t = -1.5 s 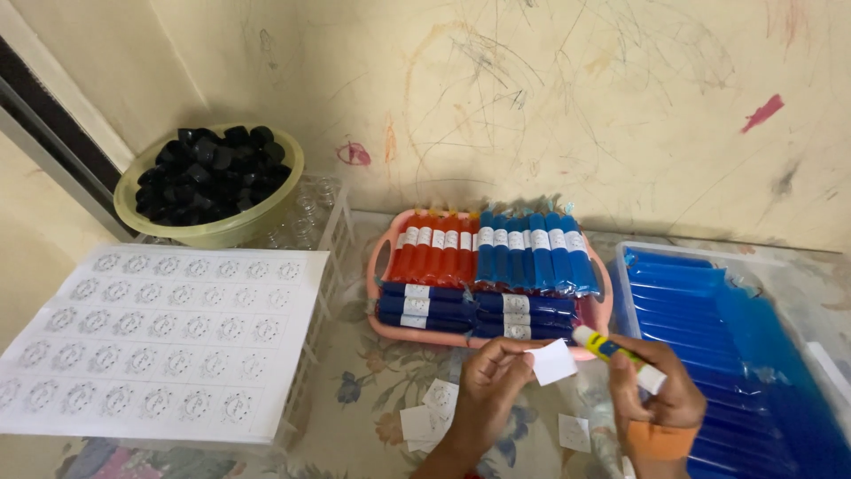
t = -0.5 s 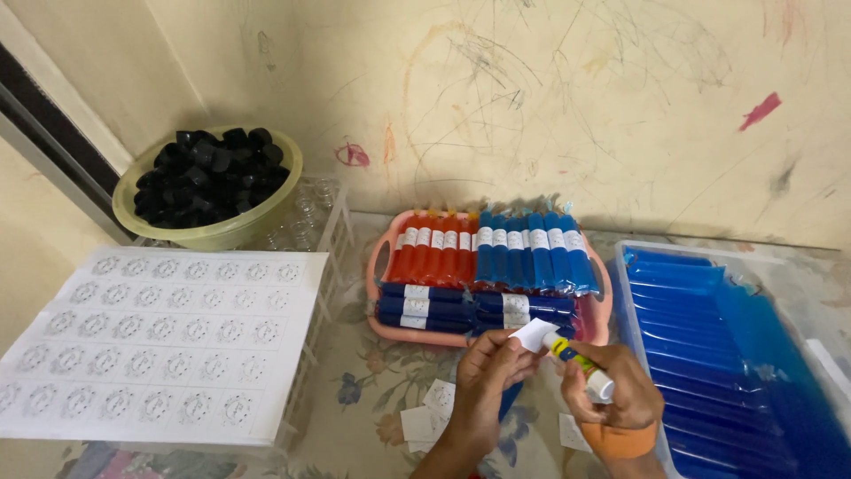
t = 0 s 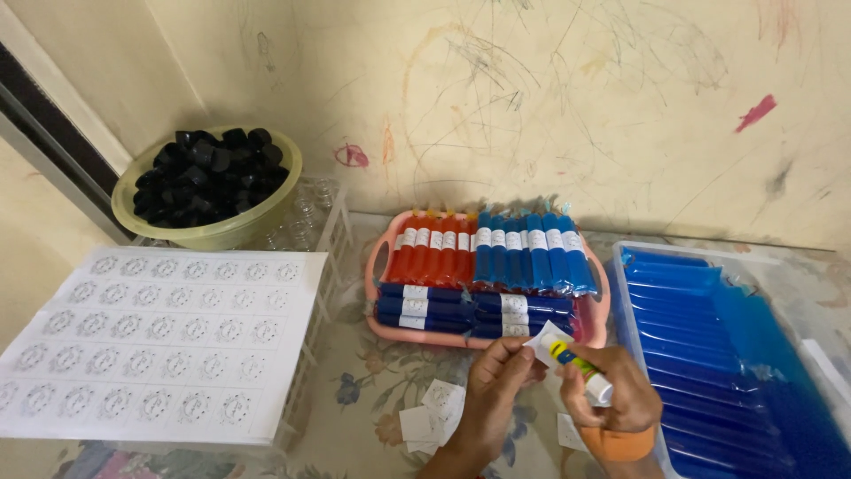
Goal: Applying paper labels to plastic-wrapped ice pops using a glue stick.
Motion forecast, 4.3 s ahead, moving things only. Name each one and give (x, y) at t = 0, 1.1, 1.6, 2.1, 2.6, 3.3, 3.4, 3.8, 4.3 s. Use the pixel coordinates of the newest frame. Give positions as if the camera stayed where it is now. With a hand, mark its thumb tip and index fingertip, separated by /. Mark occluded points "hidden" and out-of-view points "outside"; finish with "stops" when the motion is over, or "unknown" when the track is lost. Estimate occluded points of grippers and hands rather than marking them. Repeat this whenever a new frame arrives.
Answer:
yellow and white glue stick: (576, 367) (571, 368) (591, 366) (584, 371) (621, 364) (597, 371) (593, 375) (609, 371) (595, 452)
small white paper label: (547, 342) (554, 339) (542, 339) (553, 347) (561, 362) (547, 357) (541, 362) (523, 341) (529, 347)
left hand: (530, 350)/(540, 343) (525, 346)/(541, 332) (521, 344)/(532, 333) (534, 355)/(552, 346) (537, 359)/(555, 352) (530, 353)/(547, 347) (525, 351)/(540, 345) (499, 337)/(516, 331) (503, 345)/(518, 326)
right hand: (570, 376)/(576, 346) (566, 380)/(568, 352) (580, 371)/(580, 362) (577, 379)/(570, 366) (610, 367)/(609, 349) (581, 370)/(570, 356) (578, 384)/(565, 368) (600, 386)/(597, 355) (585, 465)/(591, 437)

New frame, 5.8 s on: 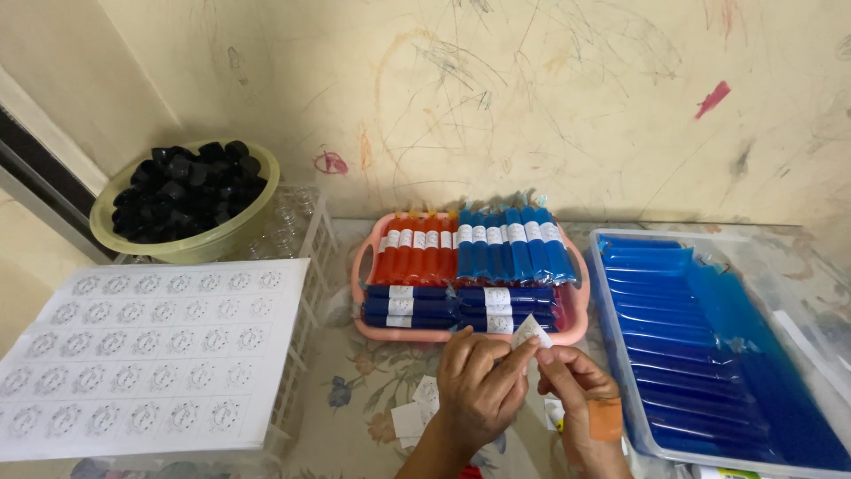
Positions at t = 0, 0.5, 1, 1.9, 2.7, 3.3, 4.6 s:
small white paper label: (531, 335) (571, 318) (576, 325) (534, 368) (538, 369) (533, 366) (525, 363)
blue plastic-wrapped ice pop: hidden (477, 413) (485, 397) (501, 351) (508, 351) (511, 358) (515, 362)
left hand: (519, 356)/(533, 339) (500, 395)/(475, 375) (498, 398)/(491, 392) (499, 334)/(525, 324) (504, 340)/(525, 315) (517, 350)/(540, 327) (513, 353)/(526, 323)
right hand: (543, 354)/(535, 354) (586, 331)/(586, 331) (593, 339)/(597, 339) (556, 371)/(555, 369) (556, 369)/(558, 369) (550, 366)/(551, 367) (540, 362)/(541, 359)

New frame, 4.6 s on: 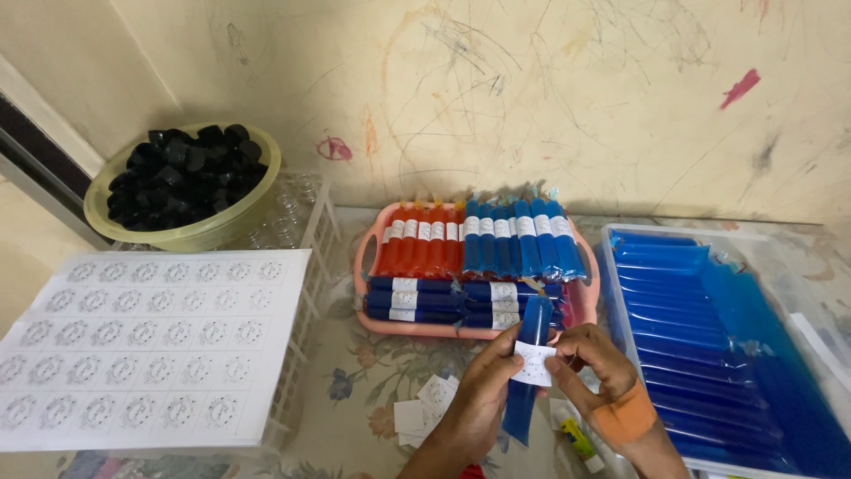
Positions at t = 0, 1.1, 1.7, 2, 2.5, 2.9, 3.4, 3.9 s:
small white paper label: (533, 363) (528, 360) (517, 350) (505, 340) (502, 337) (508, 344) (520, 341) (518, 340)
blue plastic-wrapped ice pop: (528, 370) (526, 368) (517, 356) (507, 346) (502, 340) (508, 343) (519, 348) (519, 350)
left hand: (521, 353)/(535, 321) (521, 350)/(536, 320) (513, 342)/(530, 309) (496, 333)/(505, 298) (492, 336)/(491, 295) (499, 342)/(493, 296) (504, 332)/(503, 295) (503, 332)/(500, 300)
right hand: (548, 362)/(550, 359) (542, 360)/(553, 352) (532, 359)/(532, 329) (520, 366)/(520, 322) (510, 366)/(520, 327) (505, 365)/(516, 330) (520, 364)/(512, 335) (521, 363)/(515, 335)

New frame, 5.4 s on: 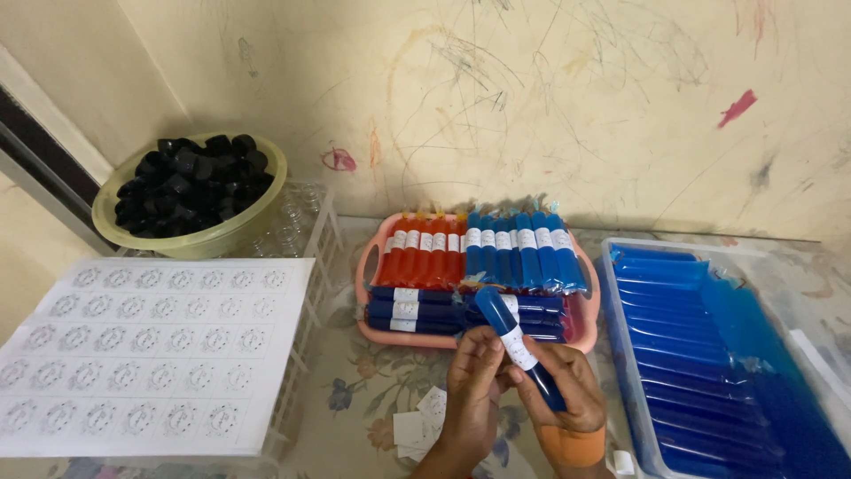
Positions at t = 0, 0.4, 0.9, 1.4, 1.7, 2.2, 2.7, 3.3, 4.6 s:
small white paper label: (517, 349) (512, 344) hidden hidden hidden hidden hidden hidden (511, 367)
blue plastic-wrapped ice pop: (520, 351) (514, 347) (508, 345) (502, 347) (510, 351) (515, 364) stops
left hand: (496, 343)/(502, 338) (507, 346)/(509, 326) (489, 341)/(498, 313) (480, 343)/(493, 315) (494, 352)/(511, 324) (490, 356)/(511, 331) (494, 364)/(510, 340) (502, 372)/(517, 346) (502, 344)/(510, 346)
right hand: (514, 371)/(532, 339) (521, 367)/(524, 338) (511, 372)/(518, 344) (505, 377)/(529, 346) (503, 386)/(532, 341) (509, 384)/(534, 357) (507, 393)/(529, 357) (521, 392)/(532, 361) (520, 381)/(518, 361)

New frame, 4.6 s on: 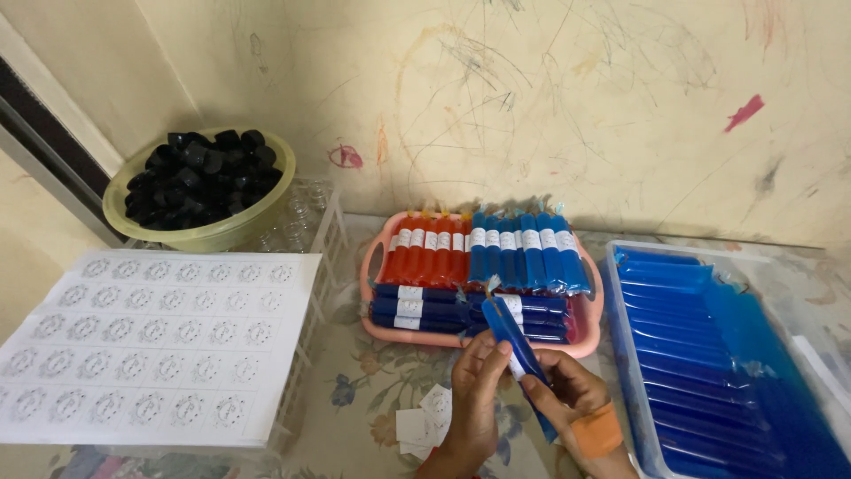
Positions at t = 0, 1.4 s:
small white paper label: (515, 366) (499, 338)
blue plastic-wrapped ice pop: (521, 363) (499, 344)
left hand: (507, 343)/(515, 346) (488, 327)/(490, 305)
right hand: (523, 381)/(521, 361) (517, 366)/(514, 345)

